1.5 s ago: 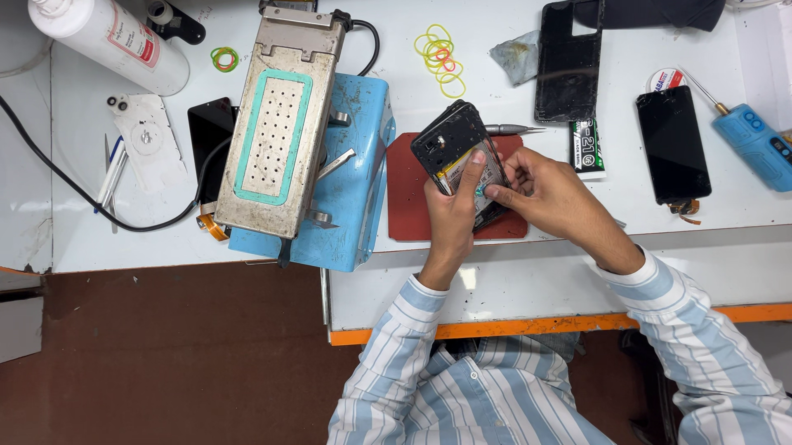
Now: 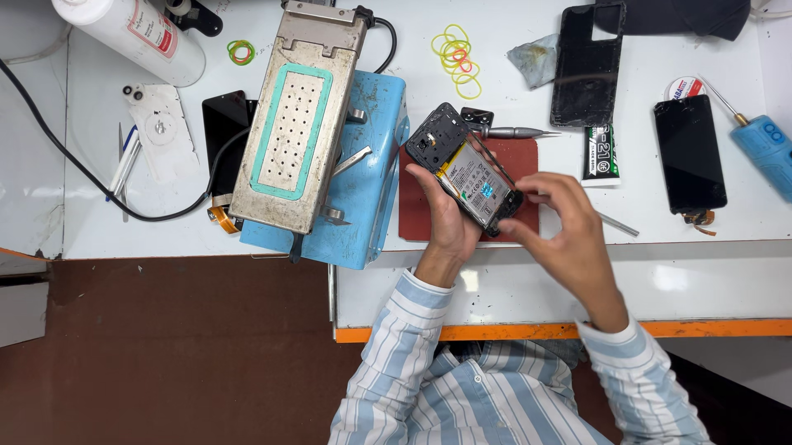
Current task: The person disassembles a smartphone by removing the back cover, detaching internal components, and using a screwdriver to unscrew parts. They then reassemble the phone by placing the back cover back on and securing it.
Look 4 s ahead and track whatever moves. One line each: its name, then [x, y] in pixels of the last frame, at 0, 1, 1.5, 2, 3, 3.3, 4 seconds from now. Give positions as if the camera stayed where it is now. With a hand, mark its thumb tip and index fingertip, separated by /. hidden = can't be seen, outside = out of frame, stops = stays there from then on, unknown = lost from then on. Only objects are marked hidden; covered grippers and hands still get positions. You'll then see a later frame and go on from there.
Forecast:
smartphone body with exposed battery: [465, 173] [511, 209] [585, 174] [556, 182] [526, 206] [523, 210] [544, 207]
black plastic phone midframe: [464, 168] [514, 202] [585, 170] [552, 180] [524, 202] [521, 204] [546, 189]
left hand: [405, 169]/[472, 139] [432, 179]/[510, 175] [497, 214]/[499, 228] [510, 230]/[515, 210] [503, 203]/[503, 193] [494, 195]/[486, 158] [492, 204]/[491, 183]
right hand: [500, 228]/[519, 186] [547, 202]/[562, 203] [638, 150]/[610, 150] [586, 144]/[565, 149] [537, 166]/[524, 172] [528, 174]/[518, 173] [549, 202]/[550, 184]

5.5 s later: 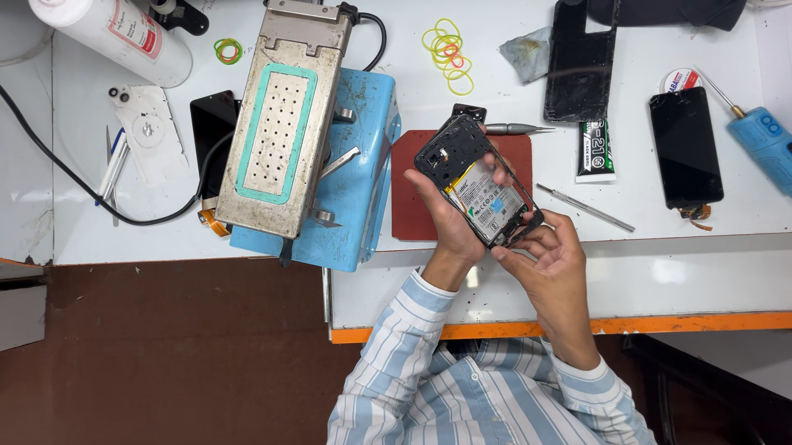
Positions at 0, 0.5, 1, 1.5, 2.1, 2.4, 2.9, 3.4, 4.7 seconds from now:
smartphone body with exposed battery: [478, 188] [474, 190] [478, 196] [475, 193] [528, 215] [590, 201] [549, 169] [519, 186] [508, 203]
black plastic phone midframe: [478, 180] [474, 183] [477, 188] [477, 186] [528, 205] [590, 193] [545, 168] [517, 184] [507, 199]
left hand: [400, 177]/[483, 141] [394, 177]/[473, 168] [395, 179]/[474, 171] [396, 178]/[473, 174] [431, 193]/[502, 188] [523, 220]/[547, 221] [501, 216]/[504, 192] [489, 201]/[485, 164] [465, 171]/[474, 170]
right hand: [496, 253]/[524, 211] [490, 256]/[501, 241] [490, 260]/[499, 247] [492, 257]/[504, 240] [551, 215]/[563, 221] [625, 206]/[603, 171] [577, 138]/[557, 135] [534, 154]/[519, 161] [510, 173]/[506, 181]

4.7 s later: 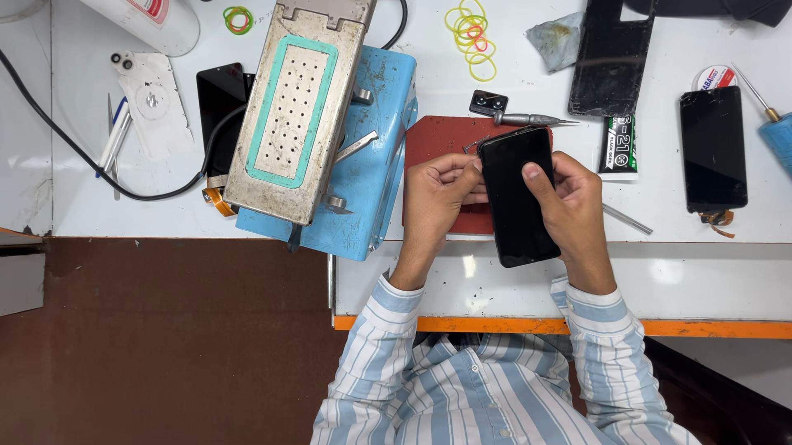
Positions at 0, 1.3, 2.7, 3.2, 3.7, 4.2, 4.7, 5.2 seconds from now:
smartphone body with exposed battery: [521, 197] [518, 194] [505, 183] [501, 180] [506, 181] [499, 184] [536, 169] [548, 171]
black plastic phone midframe: [520, 193] [516, 192] [505, 178] [502, 172] [507, 177] [499, 181] [537, 165] [548, 167]
slim silver craft knife: [615, 213] [615, 213] [615, 213] [615, 213] [577, 213] [670, 193] [603, 217] [610, 215]
left hand: [479, 161]/[488, 161] [486, 179]/[481, 164] [496, 192]/[492, 164] [499, 182]/[479, 164] [490, 186]/[476, 168] [539, 197]/[537, 178] [532, 171]/[539, 149] [546, 171]/[518, 180]
right hand: [526, 166]/[520, 174] [524, 163]/[519, 172] [551, 198]/[543, 176] [565, 192]/[546, 171] [572, 215]/[583, 204] [667, 185]/[650, 176] [554, 172]/[562, 142] [554, 176]/[561, 153]

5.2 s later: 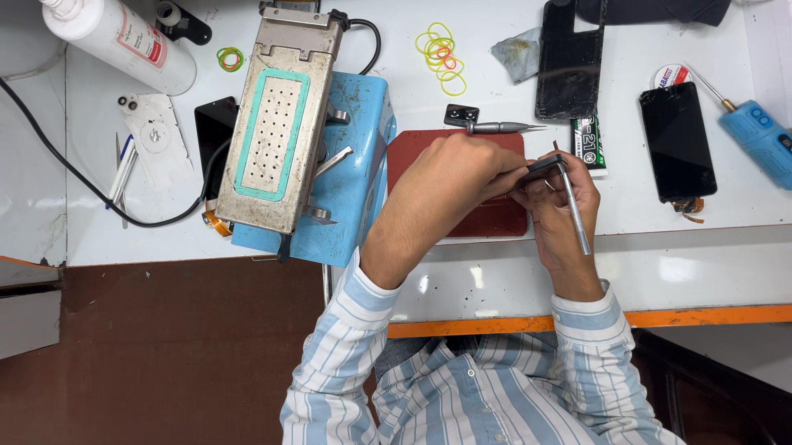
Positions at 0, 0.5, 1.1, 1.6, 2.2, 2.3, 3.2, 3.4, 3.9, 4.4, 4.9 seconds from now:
smartphone body with exposed battery: [525, 174] [540, 178] [547, 172] [531, 184] [544, 190] [544, 191] [541, 194] [530, 195] [528, 195] [533, 202] [532, 200]
black plastic phone midframe: [525, 171] [540, 175] [547, 167] [531, 176] [544, 185] [545, 186] [541, 192] [530, 194] stops
slim silver craft knife: [574, 208] [584, 210] [582, 215] [609, 233] [573, 253] [573, 254] [588, 246] [592, 241] [585, 250] [601, 257] [595, 263]
left hand: [519, 173]/[495, 184] [553, 163]/[526, 166] [540, 172]/[529, 152] [509, 188]/[500, 182] [514, 194]/[510, 193] [511, 193]/[509, 191] [515, 217]/[508, 205] [527, 207]/[519, 194] [530, 203]/[521, 201] [531, 214]/[524, 210] [531, 209]/[521, 207]
right hand: [533, 178]/[539, 157] [531, 184]/[538, 168] [531, 183]/[538, 171] [601, 189]/[589, 169] [540, 220]/[549, 208] [538, 221]/[547, 211] [548, 229]/[547, 207] [545, 218]/[548, 204] [547, 223]/[550, 206] [561, 233]/[564, 218] [557, 230]/[561, 215]

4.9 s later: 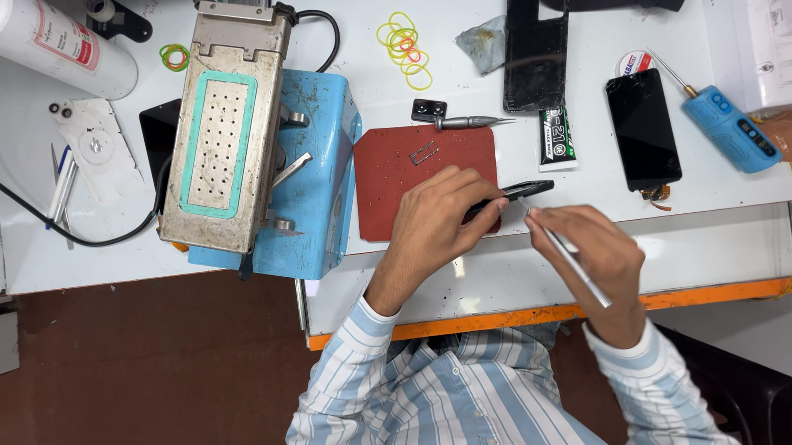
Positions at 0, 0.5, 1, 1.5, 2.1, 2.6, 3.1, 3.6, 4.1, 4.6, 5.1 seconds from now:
smartphone body with exposed battery: [505, 195] [503, 202] [488, 222] [488, 219] [487, 219] [492, 207] [508, 198] [507, 198] [479, 208] [461, 191] [445, 174]
black plastic phone midframe: [505, 192] [503, 199] [488, 219] [488, 215] [486, 216] [487, 201] [505, 191] [505, 189] [479, 206] [460, 189] [442, 171]
slim silver craft knife: [569, 257] [568, 265] [580, 296] [560, 291] [603, 293] [585, 185] [590, 181] stops
left hand: [504, 204]/[495, 203] [506, 220]/[498, 213] [495, 257]/[509, 239] [500, 255]/[512, 240] [496, 256]/[510, 242] [508, 234]/[504, 222] [504, 219]/[496, 209] [498, 205]/[490, 205] [427, 234]/[404, 191] [385, 209]/[396, 148] [380, 172]/[402, 121]
right hand: [531, 224]/[534, 209] [536, 232]/[543, 224] [548, 271]/[554, 259] [529, 258]/[542, 252] [567, 260]/[578, 250] [603, 182]/[592, 158] [513, 215]/[536, 162] [513, 207]/[530, 176] [514, 216]/[529, 196] [486, 230]/[513, 221] [459, 238]/[473, 191]

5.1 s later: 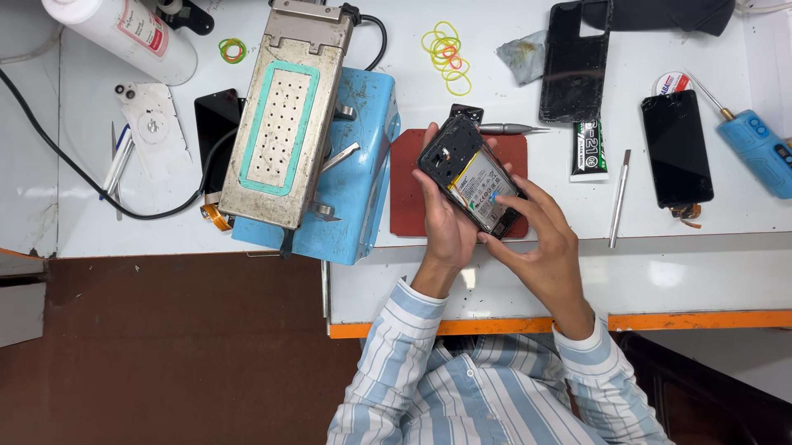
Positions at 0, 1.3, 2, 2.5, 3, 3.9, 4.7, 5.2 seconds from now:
smartphone body with exposed battery: [474, 178] [457, 197] [470, 196] [472, 196] [472, 198] [461, 189] [460, 196] [458, 197]
black plastic phone midframe: [473, 174] [474, 67] [480, 69] [480, 69] [480, 69] [480, 69] [480, 69] [461, 61]
left hand: [412, 171]/[437, 124] [394, 176]/[424, 137] [419, 167]/[460, 130] [422, 166]/[462, 132] [421, 165]/[460, 132] [407, 169]/[443, 130] [401, 180]/[428, 140] [397, 180]/[426, 140]
right hand: [482, 241]/[500, 196] [499, 109]/[502, 57] [463, 201]/[460, 186] [467, 196]/[454, 179] [454, 201]/[458, 185] [453, 233]/[460, 203] [533, 115]/[536, 113] [503, 78]/[506, 76]

